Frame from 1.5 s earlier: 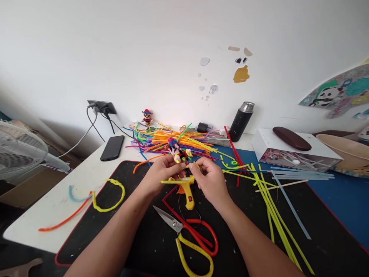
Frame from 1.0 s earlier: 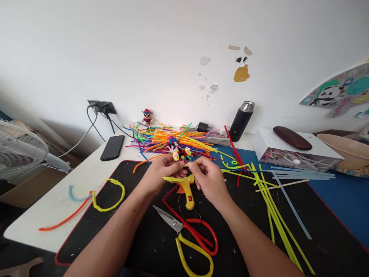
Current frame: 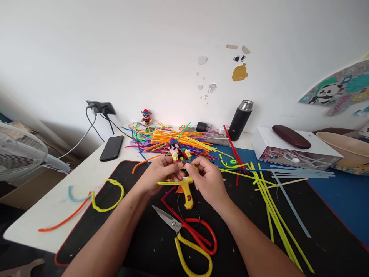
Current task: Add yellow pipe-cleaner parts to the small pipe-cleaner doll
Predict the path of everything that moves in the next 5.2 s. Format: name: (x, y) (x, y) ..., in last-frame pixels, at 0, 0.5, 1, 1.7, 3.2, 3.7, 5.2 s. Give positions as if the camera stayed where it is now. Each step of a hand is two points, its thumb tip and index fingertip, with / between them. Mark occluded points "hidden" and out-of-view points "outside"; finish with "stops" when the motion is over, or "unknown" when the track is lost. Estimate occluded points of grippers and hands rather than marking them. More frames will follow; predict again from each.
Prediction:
small multicolored pipe-cleaner doll: (178, 154) (177, 153) (177, 155) (167, 152) (176, 156) stops
bent yellow pipe cleaner: (182, 182) (182, 182) (184, 184) (165, 183) (178, 187) (177, 185) (184, 181)
left hand: (187, 165)/(182, 168) (185, 165)/(180, 168) (184, 164)/(179, 171) (167, 163)/(166, 169) (179, 166)/(175, 173) (177, 165)/(172, 172) (180, 163)/(176, 175)
right hand: (186, 164)/(191, 173) (187, 162)/(192, 173) (190, 160)/(193, 170) (192, 159)/(189, 171) (187, 164)/(190, 173) stops

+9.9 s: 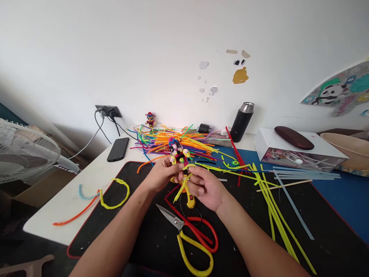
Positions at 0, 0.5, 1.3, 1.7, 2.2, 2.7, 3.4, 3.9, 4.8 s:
small multicolored pipe-cleaner doll: (178, 153) (179, 152) (182, 153) (182, 153) (178, 152) (179, 153) (182, 154) (186, 157) (168, 147)
bent yellow pipe cleaner: (184, 181) (186, 179) (187, 178) (187, 178) (184, 178) (188, 177) (189, 177) (188, 177) (185, 172)
left hand: (188, 166)/(181, 173) (189, 167)/(181, 172) (192, 172)/(182, 169) (193, 171)/(183, 169) (190, 168)/(179, 169) (191, 169)/(180, 170) (192, 172)/(181, 170) (189, 174)/(183, 172) (180, 156)/(174, 161)
right hand: (189, 168)/(198, 178) (189, 168)/(198, 177) (188, 170)/(198, 177) (189, 170)/(197, 176) (189, 168)/(197, 177) (189, 170)/(201, 180) (189, 171)/(200, 177) (188, 171)/(199, 177) (174, 179)/(179, 184)

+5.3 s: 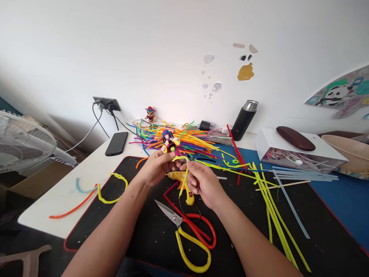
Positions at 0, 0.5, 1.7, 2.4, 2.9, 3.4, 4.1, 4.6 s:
small multicolored pipe-cleaner doll: (171, 145) (183, 161) (192, 158) (203, 154) stops
bent yellow pipe cleaner: (186, 171) (182, 191) (178, 188) (188, 163) (190, 161) (190, 159) (185, 153) (184, 150)
left hand: (178, 154)/(178, 159) (187, 172)/(184, 174) (190, 172)/(189, 175) (173, 147)/(172, 148) (197, 174)/(197, 174) (198, 165)/(191, 168) (195, 161)/(187, 164) (195, 163)/(189, 165)
right hand: (188, 160)/(182, 170) (194, 156)/(194, 168) (199, 154)/(200, 169) (204, 148)/(211, 167) (207, 146)/(211, 164) (207, 148)/(209, 163) (203, 150)/(207, 164) (205, 147)/(210, 167)

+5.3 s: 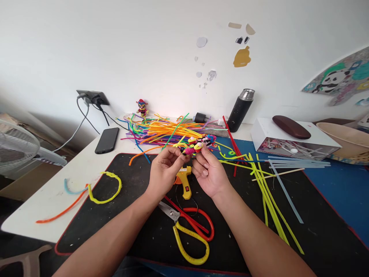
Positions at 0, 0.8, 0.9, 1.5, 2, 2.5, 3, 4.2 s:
small multicolored pipe-cleaner doll: (196, 146) (198, 145) (199, 145) (199, 145) (192, 150) (187, 157) (185, 163) (165, 145)
bent yellow pipe cleaner: (179, 145) (184, 150) (185, 151) (185, 152) (179, 167) (180, 180) (179, 188) (170, 163)
left hand: (190, 155)/(181, 157) (190, 156)/(186, 161) (191, 157)/(187, 163) (188, 154)/(185, 163) (179, 147)/(183, 147) (177, 153)/(182, 153) (176, 157)/(175, 164) (161, 138)/(160, 142)
right hand: (200, 142)/(207, 160) (201, 142)/(204, 154) (200, 142)/(204, 154) (203, 141)/(206, 156) (196, 144)/(200, 160) (190, 152)/(194, 166) (185, 157)/(191, 169) (173, 194)/(177, 198)

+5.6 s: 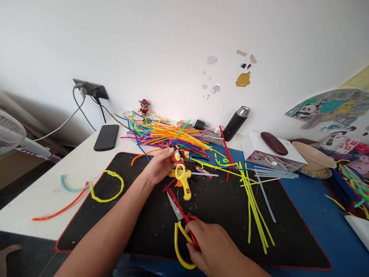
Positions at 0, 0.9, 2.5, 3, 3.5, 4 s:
small multicolored pipe-cleaner doll: (178, 156) (175, 151) (163, 146) (161, 144) stops
bent yellow pipe cleaner: (179, 172) (176, 168) (163, 161) (160, 161) (158, 161) (164, 157)
scissors with red and yellow handles: (180, 217) (184, 211) (212, 159) (192, 167) (184, 174) (184, 171)
red pipe cleaner: (184, 215) (190, 225) (198, 150) (181, 149) stops
left hand: (175, 149)/(176, 150) (171, 145)/(172, 147) (159, 141)/(161, 140) (156, 140)/(158, 140) (154, 138)/(155, 140) (152, 139)/(154, 137)
right hand: (194, 247)/(187, 237) (197, 226)/(192, 229) (213, 166)/(196, 173) (197, 175)/(178, 186) (186, 175)/(168, 190) (180, 166)/(172, 186)

